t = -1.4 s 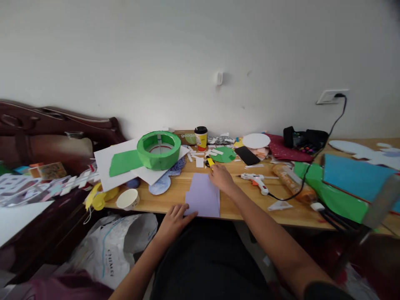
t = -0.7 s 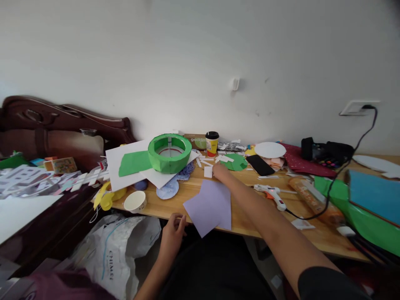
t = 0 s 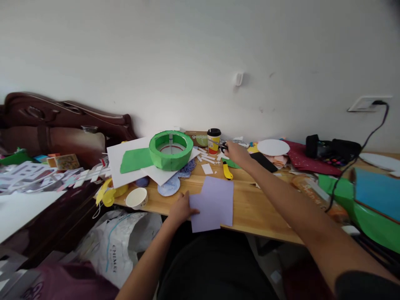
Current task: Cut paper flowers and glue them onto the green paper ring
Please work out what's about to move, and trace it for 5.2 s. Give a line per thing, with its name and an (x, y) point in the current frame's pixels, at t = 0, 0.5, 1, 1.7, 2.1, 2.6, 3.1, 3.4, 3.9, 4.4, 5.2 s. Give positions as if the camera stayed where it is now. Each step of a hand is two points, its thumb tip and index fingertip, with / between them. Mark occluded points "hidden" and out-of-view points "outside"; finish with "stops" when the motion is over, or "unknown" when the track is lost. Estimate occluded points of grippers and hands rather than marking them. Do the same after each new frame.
black-handled scissors: (224, 148) (227, 232) (230, 205) (241, 208) (220, 219) (220, 216) (222, 217) stops
purple paper sheet: (205, 212) (206, 208) (212, 188) (187, 184) (194, 190) (199, 193) (204, 194) (205, 194) (210, 190) stops
left hand: (197, 212)/(190, 194) (196, 196)/(191, 191) (208, 203)/(203, 197) (193, 199)/(189, 198) (203, 207)/(196, 201) (209, 209)/(211, 214) (209, 209)/(214, 219) (207, 209)/(211, 224) (206, 208)/(202, 228) (205, 203)/(203, 208) (212, 197)/(209, 199)
right hand: (225, 152)/(225, 148) (225, 241)/(218, 232) (218, 205)/(218, 205) (237, 207)/(232, 211) (215, 228)/(216, 229) (216, 224)/(215, 227) (220, 224)/(221, 230) (221, 224)/(222, 230) (225, 224)/(224, 230) (227, 223)/(225, 227) (223, 224)/(221, 226)

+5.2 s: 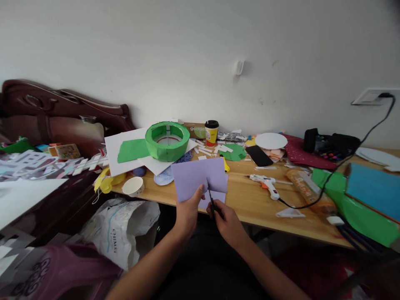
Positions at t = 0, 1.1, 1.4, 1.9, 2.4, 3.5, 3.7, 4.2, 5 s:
purple paper sheet: (199, 178) (205, 171) (207, 167) (209, 171) (211, 174) (211, 181) (212, 180) (210, 179) (214, 180)
left hand: (201, 186)/(199, 188) (204, 184)/(198, 185) (210, 180)/(208, 182) (208, 182)/(206, 191) (208, 184)/(205, 192) (211, 187)/(210, 187) (208, 184)/(205, 191) stops

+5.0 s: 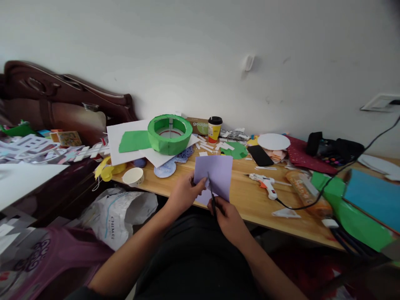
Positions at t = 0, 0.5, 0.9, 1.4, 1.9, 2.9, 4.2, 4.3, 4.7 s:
black-handled scissors: (214, 200) (216, 198) (217, 199) (219, 200) (220, 205) (218, 212) (211, 216) stops
purple paper sheet: (214, 175) (217, 175) (216, 177) (219, 179) (221, 187) (215, 187) (208, 187) stops
left hand: (208, 179)/(204, 185) (207, 177)/(202, 184) (206, 179)/(201, 187) (210, 185)/(205, 195) (207, 187)/(205, 193) (210, 195)/(203, 198) (206, 197)/(203, 204) stops
right hand: (211, 205)/(209, 209) (216, 206)/(214, 209) (217, 207)/(215, 210) (221, 207)/(217, 208) (224, 214)/(220, 215) (222, 223)/(219, 225) (212, 223)/(204, 218) stops

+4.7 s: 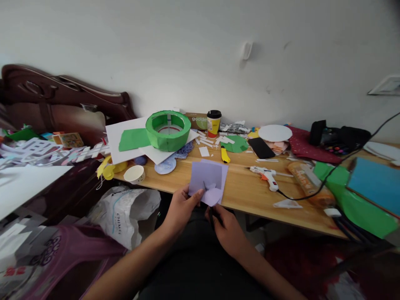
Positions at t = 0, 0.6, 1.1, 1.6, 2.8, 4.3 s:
black-handled scissors: (212, 211) (214, 210) (218, 211) (222, 208) (216, 216) (217, 207)
purple paper sheet: (206, 182) (205, 188) (209, 184) (209, 186) (200, 190) (211, 192)
left hand: (203, 190)/(202, 197) (200, 190)/(200, 193) (205, 186)/(208, 189) (204, 183)/(205, 192) (195, 180)/(197, 185) (206, 189)/(205, 195)
right hand: (212, 215)/(204, 211) (215, 214)/(210, 214) (218, 213)/(210, 208) (222, 214)/(218, 211) (217, 229)/(221, 235) (216, 218)/(210, 213)

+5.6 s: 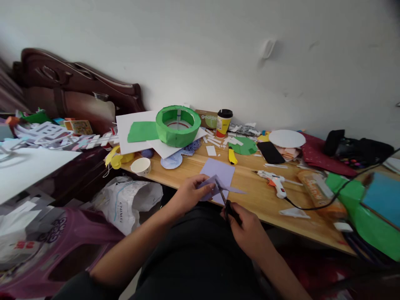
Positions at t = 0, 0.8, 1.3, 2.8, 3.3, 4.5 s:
black-handled scissors: (226, 204) (225, 203) (224, 206) (230, 198) (214, 225) (233, 200)
purple paper sheet: (217, 187) (212, 188) (212, 189) (189, 235) stops
purple paper flower cutout: hidden hidden hidden (199, 185) (202, 196) (206, 191)
left hand: (216, 183)/(215, 188) (212, 187)/(211, 184) (209, 184)/(202, 174) (206, 182)/(207, 182) (207, 189)/(198, 196) (202, 183)/(204, 180)
right hand: (228, 214)/(222, 210) (227, 213)/(222, 210) (225, 216)/(219, 214) (229, 203)/(224, 204) (215, 211)/(206, 204) (221, 197)/(223, 197)

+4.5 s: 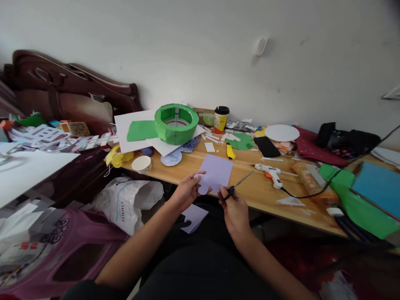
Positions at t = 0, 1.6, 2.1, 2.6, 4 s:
black-handled scissors: (233, 189) (236, 178) stops
purple paper sheet: (194, 218) hidden hidden (209, 163) (205, 182)
purple paper flower cutout: (206, 183) (189, 166) stops
left hand: (203, 176)/(204, 173) (199, 172)/(203, 168) (219, 166)/(219, 163) unknown
right hand: (221, 188)/(223, 189) (115, 256)/(108, 249) unknown

